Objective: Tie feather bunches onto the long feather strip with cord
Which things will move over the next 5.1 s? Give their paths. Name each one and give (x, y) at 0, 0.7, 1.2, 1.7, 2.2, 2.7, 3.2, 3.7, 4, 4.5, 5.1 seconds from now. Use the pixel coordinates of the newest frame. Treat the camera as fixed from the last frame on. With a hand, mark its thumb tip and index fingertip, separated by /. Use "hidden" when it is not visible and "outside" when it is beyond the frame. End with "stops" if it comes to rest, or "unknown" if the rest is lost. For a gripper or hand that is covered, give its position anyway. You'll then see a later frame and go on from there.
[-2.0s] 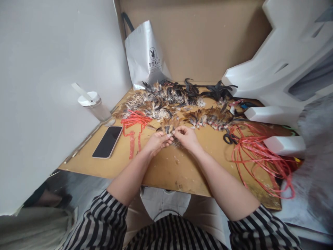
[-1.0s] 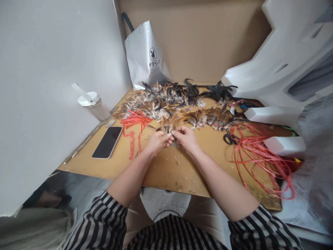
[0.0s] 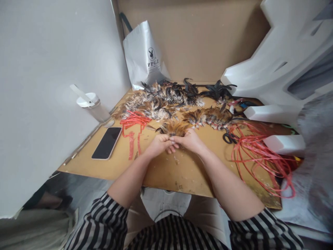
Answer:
brown feather bunch: (173, 128) (174, 129) (166, 124) (167, 124) (167, 127) (167, 126) (167, 126) (170, 128) (171, 128) (160, 120) (157, 118)
left hand: (178, 143)/(178, 146) (175, 139)/(175, 144) (169, 133)/(170, 133) (169, 133)/(170, 133) (171, 136)/(173, 134) (169, 135)/(171, 135) (170, 135)/(172, 134) (174, 139)/(175, 140) (174, 139)/(174, 143) (164, 129)/(165, 130) (160, 127)/(162, 127)
right hand: (172, 137)/(173, 137) (173, 135)/(174, 137) (178, 136)/(181, 139) (181, 131)/(182, 132) (173, 131)/(174, 131) (176, 129)/(174, 134) (177, 130)/(182, 133) (174, 131)/(178, 135) (173, 132)/(177, 135) (180, 125)/(183, 129) (171, 146)/(171, 149)

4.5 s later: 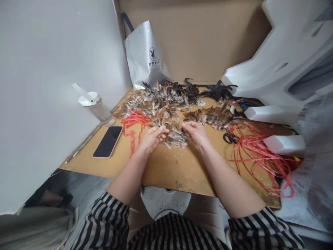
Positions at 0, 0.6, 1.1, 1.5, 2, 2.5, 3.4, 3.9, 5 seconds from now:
brown feather bunch: (161, 119) (158, 117) (168, 124) (169, 124) (168, 124) (169, 124) (157, 118) (158, 120) (169, 125)
left hand: (165, 128)/(166, 129) (161, 126)/(163, 127) (171, 133)/(173, 135) (172, 134)/(174, 136) (171, 133)/(171, 137) (172, 134)/(172, 140) (162, 126)/(163, 126) (161, 129)/(163, 128) (173, 135)/(173, 138)
right hand: (181, 124)/(184, 128) (172, 145)/(172, 148) (175, 130)/(177, 132) (174, 131)/(174, 132) (172, 131)/(173, 132) (172, 131)/(175, 132) (178, 141)/(175, 142) (178, 135)/(179, 137) (172, 131)/(175, 133)

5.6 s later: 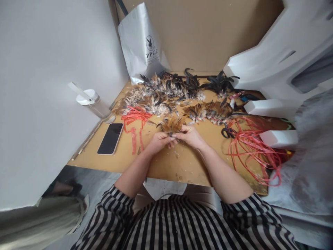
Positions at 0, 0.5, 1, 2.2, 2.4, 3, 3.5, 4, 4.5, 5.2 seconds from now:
brown feather bunch: (172, 126) (174, 127) (176, 126) (167, 124) (158, 119) (157, 118) (160, 120) (168, 124) stops
left hand: (175, 138)/(177, 143) (176, 139)/(177, 143) (175, 138)/(176, 140) (169, 132)/(172, 132) (161, 127)/(163, 126) (160, 126)/(161, 125) (162, 128)/(164, 127) (171, 133)/(173, 133) (172, 133)/(173, 135) (172, 134)/(173, 136)
right hand: (174, 135)/(176, 139) (172, 136)/(174, 139) (173, 134)/(174, 135) (170, 135)/(172, 123) (182, 125)/(182, 126) (175, 135)/(176, 136) (178, 128)/(180, 130) (174, 129)/(175, 130) stops

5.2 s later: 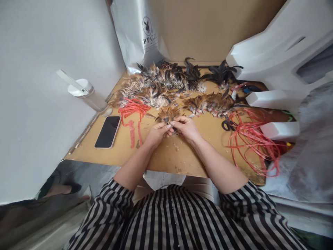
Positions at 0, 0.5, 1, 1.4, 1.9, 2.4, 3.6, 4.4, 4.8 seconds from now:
brown feather bunch: (168, 115) (162, 113) (162, 113) (161, 113) (162, 113) (163, 113) (168, 114) (164, 112) (167, 115)
left hand: (171, 126)/(172, 129) (166, 122)/(167, 121) (166, 122)/(167, 122) (166, 122)/(167, 121) (166, 122)/(167, 122) (167, 122)/(168, 121) (169, 126)/(172, 127) (166, 123)/(170, 122) (170, 126)/(174, 126)
right hand: (171, 122)/(174, 124) (183, 120)/(182, 121) (184, 121)/(182, 124) (182, 123)/(180, 121) (184, 114)/(185, 115) (171, 121)/(171, 122) (173, 123)/(175, 125) (169, 128)/(170, 117) (170, 126)/(172, 123)

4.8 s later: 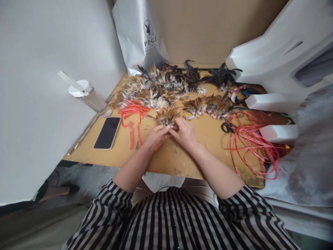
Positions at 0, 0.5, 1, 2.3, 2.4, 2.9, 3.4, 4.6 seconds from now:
brown feather bunch: (167, 117) (168, 117) (143, 105) (117, 112) (116, 112) (152, 111) (154, 112) (161, 118)
short red cord: (138, 131) (138, 131) hidden (138, 133) (142, 132) (160, 123) (162, 122) (163, 134)
left hand: (170, 127)/(174, 127) (171, 128)/(174, 130) (149, 117)/(152, 117) (127, 121)/(129, 119) (126, 121)/(128, 120) (155, 120)/(157, 119) (155, 122)/(158, 121) (162, 129)/(165, 127)
right hand: (170, 128)/(172, 124) (172, 127)/(173, 128) (167, 129)/(165, 129) (145, 142)/(145, 141) (150, 138)/(151, 139) (166, 130)/(165, 131) (166, 132)/(165, 134) (166, 126)/(168, 126)

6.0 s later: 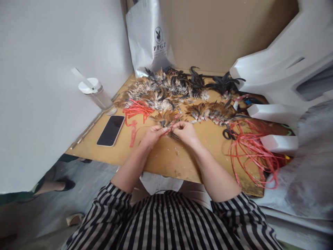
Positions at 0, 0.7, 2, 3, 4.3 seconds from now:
brown feather bunch: (166, 119) (138, 114) (164, 117) (164, 117) (183, 128)
short red cord: (169, 131) (165, 122) (179, 119) (176, 122) (177, 141)
left hand: (167, 130)/(168, 130) (142, 124)/(143, 122) (166, 126)/(168, 126) (166, 127)/(169, 126) (180, 141)/(177, 146)
right hand: (172, 130)/(172, 130) (183, 121)/(186, 120) (186, 117)/(186, 119) (181, 120)/(179, 121) (173, 132)/(174, 133)

